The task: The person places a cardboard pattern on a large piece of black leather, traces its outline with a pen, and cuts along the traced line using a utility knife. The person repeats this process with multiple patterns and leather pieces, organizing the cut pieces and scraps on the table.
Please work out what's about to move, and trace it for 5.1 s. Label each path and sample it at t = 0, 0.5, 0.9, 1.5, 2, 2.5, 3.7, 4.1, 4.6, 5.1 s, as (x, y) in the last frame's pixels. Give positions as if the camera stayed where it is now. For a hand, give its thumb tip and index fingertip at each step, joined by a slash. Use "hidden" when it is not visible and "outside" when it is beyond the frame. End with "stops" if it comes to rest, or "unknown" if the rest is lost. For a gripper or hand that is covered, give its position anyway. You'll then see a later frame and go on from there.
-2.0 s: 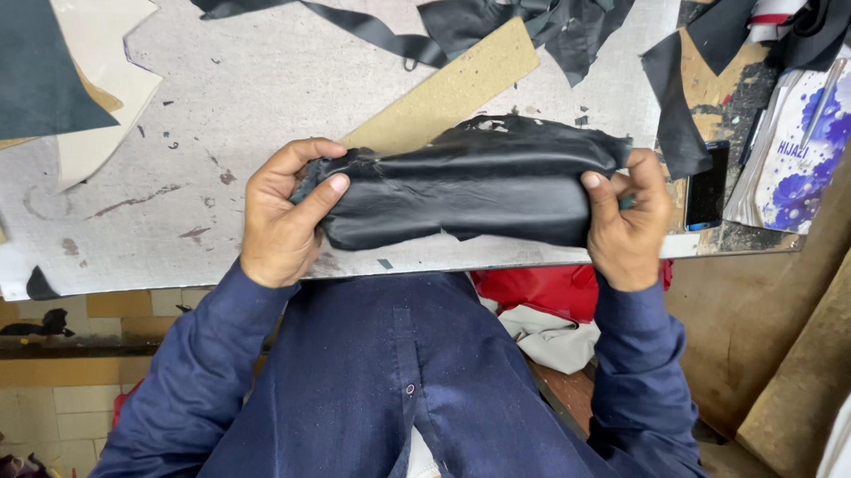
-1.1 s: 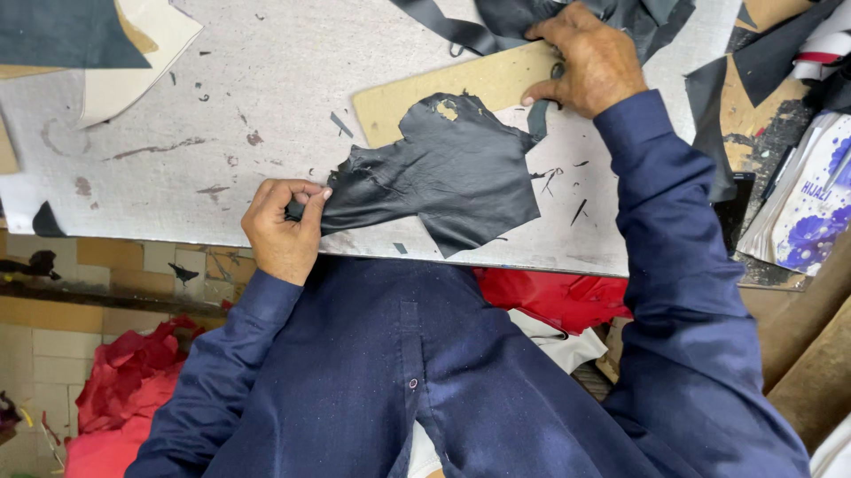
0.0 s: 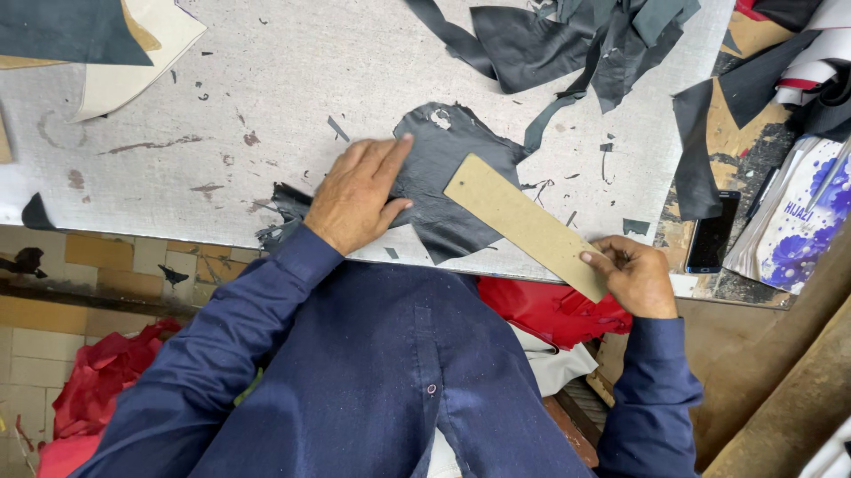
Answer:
long tan cardboard pattern: (529, 226) (490, 189) (492, 198) (487, 199) (480, 195) (491, 205) stops
light blue utility knife: hidden hidden hidden hidden (566, 269) hidden hidden hidden (542, 265) (537, 264)
left hand: (412, 206)/(405, 142) (402, 182)/(406, 156) (400, 179)/(406, 159) (399, 178)/(406, 159) (432, 219)/(454, 193) (447, 215)/(452, 192) (421, 199)/(430, 191) (425, 164)/(474, 176) (437, 179)/(469, 169) (434, 206)/(463, 159)
right hand: (584, 255)/(588, 250) (543, 219)/(571, 210) (532, 257)/(573, 243) (531, 263)/(562, 253) (582, 245)/(576, 223) (437, 150)/(410, 148) (597, 239)/(584, 228) (410, 193)/(400, 178) (548, 275)/(539, 256) (523, 272)/(540, 261)

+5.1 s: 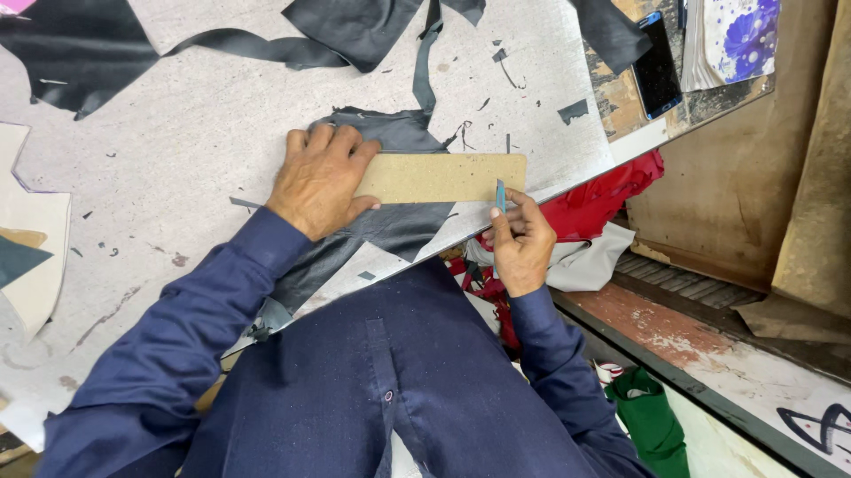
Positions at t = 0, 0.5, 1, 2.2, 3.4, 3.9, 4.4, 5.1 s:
ragged black leather piece: (392, 219) (392, 219) (392, 219) (392, 219) (308, 219) (355, 144) (352, 134) (489, 277)
long tan cardboard pattern: (428, 178) (362, 97) (352, 110) (378, 88) (533, 2) stops
light blue utility knife: (501, 197) (467, 181) (470, 229) (543, 115) (396, 202) (462, 167) (448, 107) (505, 257)
left hand: (374, 206)/(371, 149) (394, 168)/(404, 133) (419, 170)/(430, 144) (358, 151)/(335, 121) (284, 189)/(284, 178) (291, 155)/(268, 146) (283, 149)/(288, 142) (273, 121)/(261, 84)
right hand: (494, 211)/(503, 192) (461, 190)/(470, 159) (464, 239)/(461, 213) (515, 105)/(513, 96) (376, 202)/(385, 193) (437, 175)/(447, 152) (423, 134)/(428, 100) (509, 268)/(503, 258)

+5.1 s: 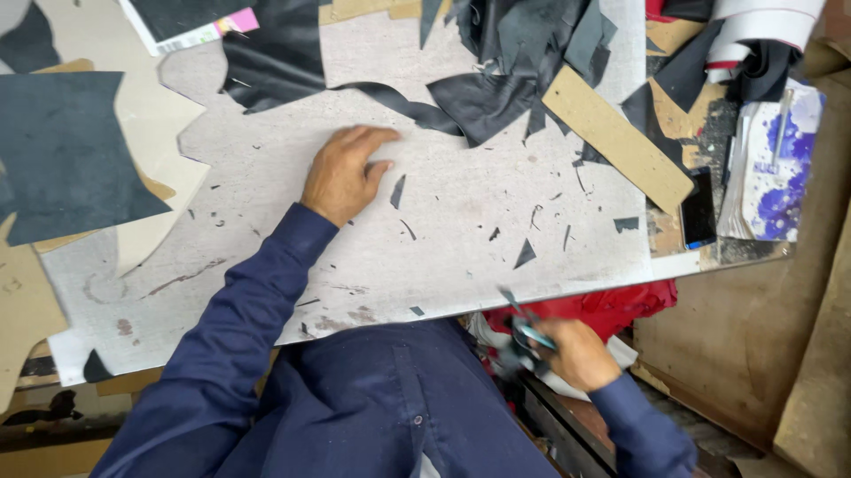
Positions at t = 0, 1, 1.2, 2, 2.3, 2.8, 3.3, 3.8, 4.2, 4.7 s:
long tan cardboard pattern: (618, 138) (618, 138) (618, 138) (618, 138) (618, 138) (618, 138) (618, 138) (618, 138) (600, 127) (597, 123)
light blue utility knife: (535, 336) (449, 126) (371, 132) (394, 165) (303, 291) (514, 203) (534, 210) (613, 170) (636, 154) (585, 124)
curved black leather piece with frayed edge: (275, 60) (330, 177) (340, 213) (355, 236) (241, 297) (416, 189) (426, 193) (418, 183) stops
long thin black leather strip: (396, 102) (413, 215) (394, 244) (398, 233) (164, 248) (193, 307) stops
left hand: (388, 165)/(392, 136) (389, 262)/(388, 254) (335, 255)/(327, 248) (340, 274)/(329, 259) (142, 270)/(127, 254) (350, 196)/(337, 186) (343, 174)/(337, 175) (455, 257)/(419, 184) (453, 269)/(420, 186) (385, 205)/(332, 149)
right hand: (536, 348)/(532, 337) (406, 161)/(427, 109) (358, 161)/(382, 90) (389, 179)/(391, 158) (280, 305)/(287, 293) (492, 204)/(493, 212) (514, 196)/(529, 210) (573, 172)/(611, 143) (599, 170)/(635, 125) (559, 141)/(587, 116)

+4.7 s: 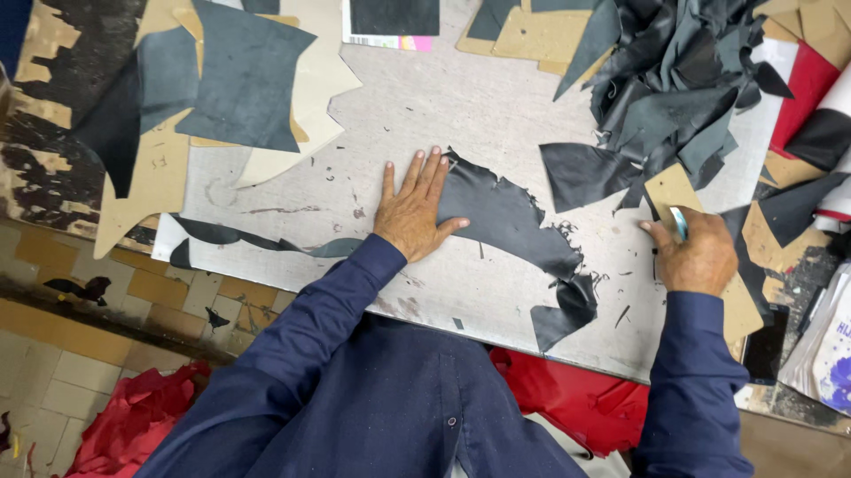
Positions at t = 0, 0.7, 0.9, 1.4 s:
long tan cardboard pattern: (691, 226) (688, 234) (705, 239) (695, 225)
light blue utility knife: (678, 223) (701, 251) stops
left hand: (467, 223)/(442, 159) (436, 228)/(442, 188) (436, 231)/(443, 193) (436, 232)/(442, 196)
right hand: (646, 230)/(682, 217) (676, 259)/(704, 235) (693, 252)/(710, 234) (708, 260)/(707, 231)

